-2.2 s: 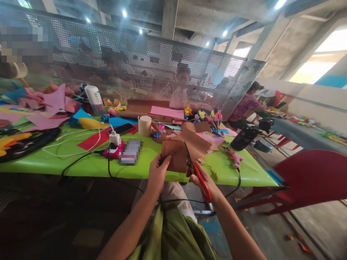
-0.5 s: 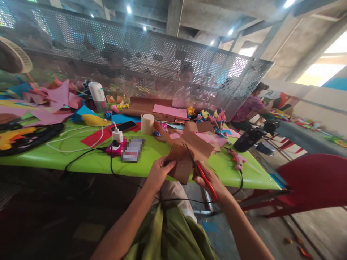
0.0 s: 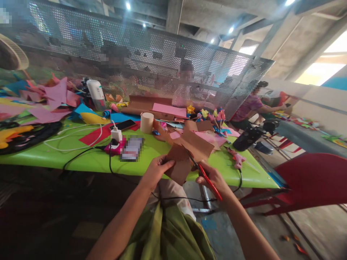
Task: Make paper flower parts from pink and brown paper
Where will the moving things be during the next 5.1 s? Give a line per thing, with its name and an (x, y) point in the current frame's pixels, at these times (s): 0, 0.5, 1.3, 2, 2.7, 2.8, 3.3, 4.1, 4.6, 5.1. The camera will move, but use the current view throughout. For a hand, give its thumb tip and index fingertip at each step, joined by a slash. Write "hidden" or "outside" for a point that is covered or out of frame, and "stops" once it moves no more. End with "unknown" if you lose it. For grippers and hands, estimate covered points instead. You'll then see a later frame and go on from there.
red-handled scissors: (203, 172) (204, 173) (203, 175) (201, 171) (198, 156) (198, 155) (193, 170) (194, 173) stops
folded brown paper piece: (178, 163) (176, 166) (175, 172) (177, 174) (179, 162) (177, 159) (167, 148) (169, 148) (168, 149) (171, 154)
left hand: (177, 162)/(178, 160) (173, 157)/(174, 161) (175, 162)/(175, 166) (178, 164)/(177, 169) (183, 166)/(180, 161) (180, 161)/(178, 158) (169, 149)/(166, 146) (173, 149)/(169, 146) (171, 150)/(168, 146) (175, 154)/(173, 150)
right hand: (196, 180)/(193, 174) (197, 181)/(195, 177) (196, 184)/(196, 179) (195, 176)/(195, 176) (186, 164)/(191, 154) (188, 162)/(191, 155) (188, 174)/(181, 168) (186, 175)/(184, 171) (185, 176)/(185, 175) (185, 176)/(187, 175)

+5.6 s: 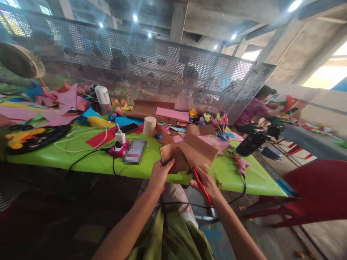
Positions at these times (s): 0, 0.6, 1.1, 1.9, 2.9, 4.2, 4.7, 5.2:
folded brown paper piece: (174, 157) (175, 160) (177, 163) (177, 167) (178, 176) (176, 181) (177, 184) (178, 185)
left hand: (177, 159)/(175, 156) (178, 162)/(177, 158) (181, 165)/(180, 162) (182, 170)/(182, 166) (181, 167)/(182, 168) (180, 165)/(179, 169) (183, 168)/(181, 172) (183, 170)/(182, 173)
right hand: (187, 182)/(190, 180) (190, 182)/(191, 179) (192, 181)/(194, 182) (190, 185)/(195, 180) (193, 188)/(197, 183) (192, 189)/(200, 187) (191, 191)/(197, 183) (191, 191)/(196, 182)

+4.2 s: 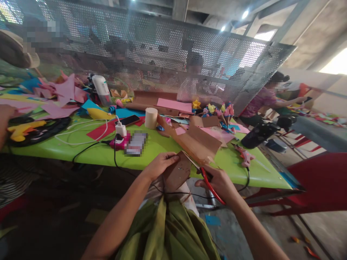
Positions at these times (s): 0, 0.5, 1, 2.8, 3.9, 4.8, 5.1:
red-handled scissors: (203, 173) (202, 172) (202, 172) (222, 149) stops
folded brown paper piece: (177, 173) (178, 176) (179, 178) (183, 155) (183, 159) (185, 162) (190, 156)
right hand: (193, 182)/(202, 179) (192, 183)/(198, 175) (192, 184)/(198, 175) (189, 154)/(191, 154) (194, 161)/(190, 156) (190, 161)/(190, 162) (204, 157)/(206, 160)

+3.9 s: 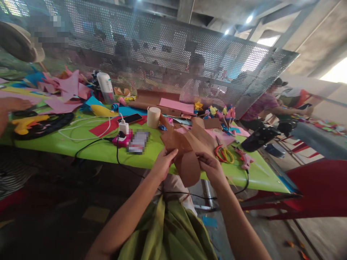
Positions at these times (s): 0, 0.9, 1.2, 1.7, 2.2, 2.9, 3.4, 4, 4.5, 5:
folded brown paper piece: (185, 159) (187, 162) (192, 156) (191, 155) (193, 154) (174, 143) (160, 137) (172, 139) (166, 139) (169, 150)
large brown paper offcut: (201, 141) (201, 141) (201, 141) (201, 141) (201, 141) (201, 141) (201, 141) (201, 141) (201, 141) (229, 71)
left hand: (180, 149)/(178, 146) (193, 162)/(188, 146) (177, 151)/(180, 154) (171, 149)/(172, 151) (174, 149)/(174, 152) (172, 145)/(169, 145) (160, 140)/(156, 139) (171, 137)/(168, 137) (166, 136)/(164, 136) (166, 142)/(166, 144)
right hand: (196, 161)/(192, 156) (192, 161)/(191, 162) (206, 158)/(207, 161) (210, 158)/(213, 162) (213, 157)/(215, 161) (203, 165)/(200, 158) (215, 196)/(205, 187) (231, 181)/(227, 177) (203, 172)/(203, 155) (230, 107)/(227, 107)

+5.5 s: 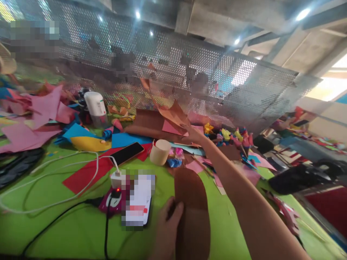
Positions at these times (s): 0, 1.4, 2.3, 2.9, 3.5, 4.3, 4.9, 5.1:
red-handled scissors: hidden (267, 202) (255, 205) (250, 206) (245, 205) (240, 203) stops
folded brown paper piece: (191, 213) (212, 175) (202, 168) (202, 167) (208, 174) stops
large brown paper offcut: (172, 112) (167, 121) stops
left hand: (182, 203)/(178, 199) (210, 178)/(205, 175) (197, 171)/(193, 170) (196, 171)/(194, 171) (201, 176)/(200, 175) stops
right hand: (181, 137)/(179, 126) (270, 204)/(265, 194) (255, 222)/(233, 194) (247, 215)/(230, 205) unknown

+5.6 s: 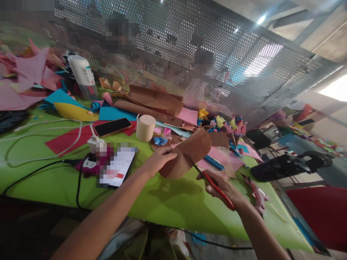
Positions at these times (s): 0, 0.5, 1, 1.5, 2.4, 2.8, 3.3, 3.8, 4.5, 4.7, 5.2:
red-handled scissors: (208, 179) (206, 179) (206, 179) (203, 178) (205, 158) (202, 154) (206, 159) (213, 156) (210, 155) (217, 164) (207, 182)
folded brown paper piece: (186, 154) (188, 157) (188, 157) (189, 163) (179, 159) (180, 158) (185, 164) (184, 172) (179, 158) (176, 151) (176, 152)
left hand: (178, 155)/(178, 156) (182, 158)/(181, 160) (181, 159)/(180, 160) (182, 163)/(182, 165) (176, 148)/(177, 148) (173, 148)/(172, 146) (180, 153)/(181, 146) (181, 156)/(175, 162) (172, 151)/(169, 153) (165, 144)/(163, 148) (166, 146)/(164, 149)
right hand: (204, 188)/(197, 181) (202, 187)/(194, 180) (199, 185)/(195, 182) (199, 188)/(192, 178) (194, 161)/(195, 153) (191, 159)/(192, 150) (191, 163)/(197, 152) (199, 158)/(202, 151) (203, 157)/(201, 150) (210, 171)/(205, 161) (196, 187)/(196, 182)

